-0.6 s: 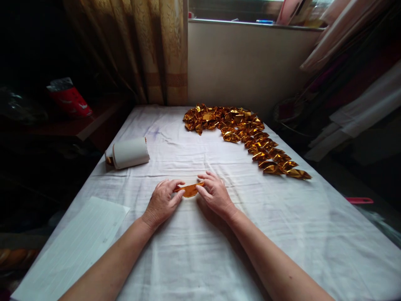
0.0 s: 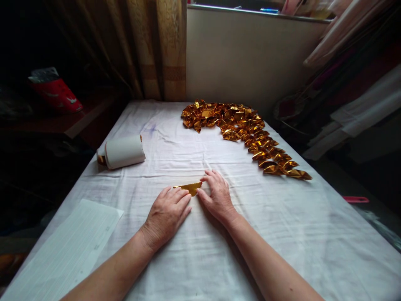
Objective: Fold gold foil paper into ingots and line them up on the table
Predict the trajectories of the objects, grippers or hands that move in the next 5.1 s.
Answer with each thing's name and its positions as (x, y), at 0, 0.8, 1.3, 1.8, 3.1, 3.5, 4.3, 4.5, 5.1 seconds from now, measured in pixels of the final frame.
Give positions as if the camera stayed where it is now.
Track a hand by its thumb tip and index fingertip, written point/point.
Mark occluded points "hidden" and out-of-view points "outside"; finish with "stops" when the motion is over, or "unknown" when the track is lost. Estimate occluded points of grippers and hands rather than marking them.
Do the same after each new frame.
gold foil paper ingot: (189, 189) (190, 189) (187, 189) (187, 189) (186, 189) (188, 165) (184, 156) stops
left hand: (191, 205)/(193, 197) (190, 205)/(193, 197) (185, 207)/(189, 197) (184, 208)/(187, 193) (178, 191)/(175, 186) (180, 165)/(178, 166) (179, 159)/(178, 156) stops
right hand: (199, 188)/(199, 180) (203, 183)/(198, 181) (195, 188)/(192, 187) (195, 188)/(193, 187) (197, 190)/(194, 183) (197, 165)/(194, 166) (191, 157)/(188, 155) stops

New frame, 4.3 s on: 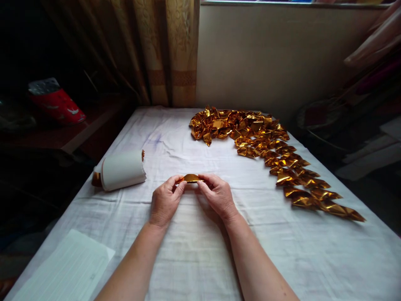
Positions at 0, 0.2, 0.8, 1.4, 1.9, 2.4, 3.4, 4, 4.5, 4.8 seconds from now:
gold foil paper ingot: (191, 178) (191, 178) (192, 177) (191, 179) (189, 182) (190, 184) (190, 183) (192, 183) (242, 164) (249, 159)
left hand: (184, 182)/(184, 178) (184, 184)/(184, 177) (181, 182)/(182, 178) (179, 183)/(181, 184) (177, 183)/(179, 184) (178, 184)/(179, 186) (181, 184)/(182, 186) stops
right hand: (199, 182)/(196, 177) (200, 182)/(195, 177) (201, 180)/(198, 176) (201, 179)/(197, 179) (201, 180)/(198, 183) (200, 180)/(197, 185) (199, 181)/(196, 186) (204, 181)/(202, 183) (254, 166)/(253, 167) (261, 159)/(261, 159)

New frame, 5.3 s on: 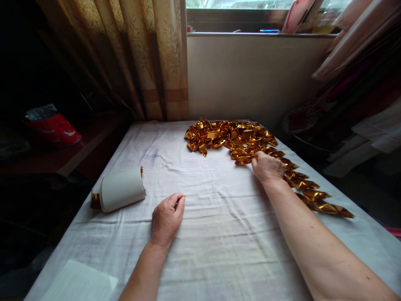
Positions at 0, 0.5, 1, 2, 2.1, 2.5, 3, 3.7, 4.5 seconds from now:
white-backed gold foil sheet: hidden hidden hidden hidden hidden (131, 182) (179, 198) (183, 204) (181, 201)
left hand: (182, 198)/(184, 199) (182, 198)/(184, 198) (170, 191)/(171, 187) (143, 189)/(132, 179) (142, 188)/(132, 179) (146, 187)/(143, 179) (193, 203)/(191, 203) (184, 203)/(179, 189) (181, 200)/(179, 191)
right hand: (254, 158)/(255, 158) (229, 175)/(227, 173) (216, 184)/(213, 184) (217, 181)/(213, 182) (217, 181)/(213, 182) (217, 182)/(213, 182) (215, 182)/(212, 181) (207, 200)/(196, 188) (198, 207)/(191, 204)

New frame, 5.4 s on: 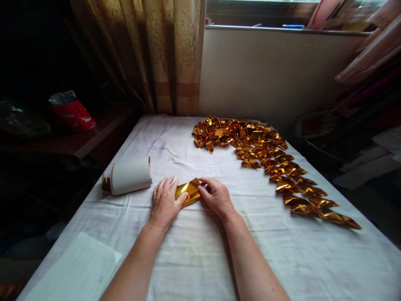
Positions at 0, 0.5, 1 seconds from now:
left hand: (183, 193)/(179, 181) (184, 196)/(186, 189) (184, 199)/(188, 186)

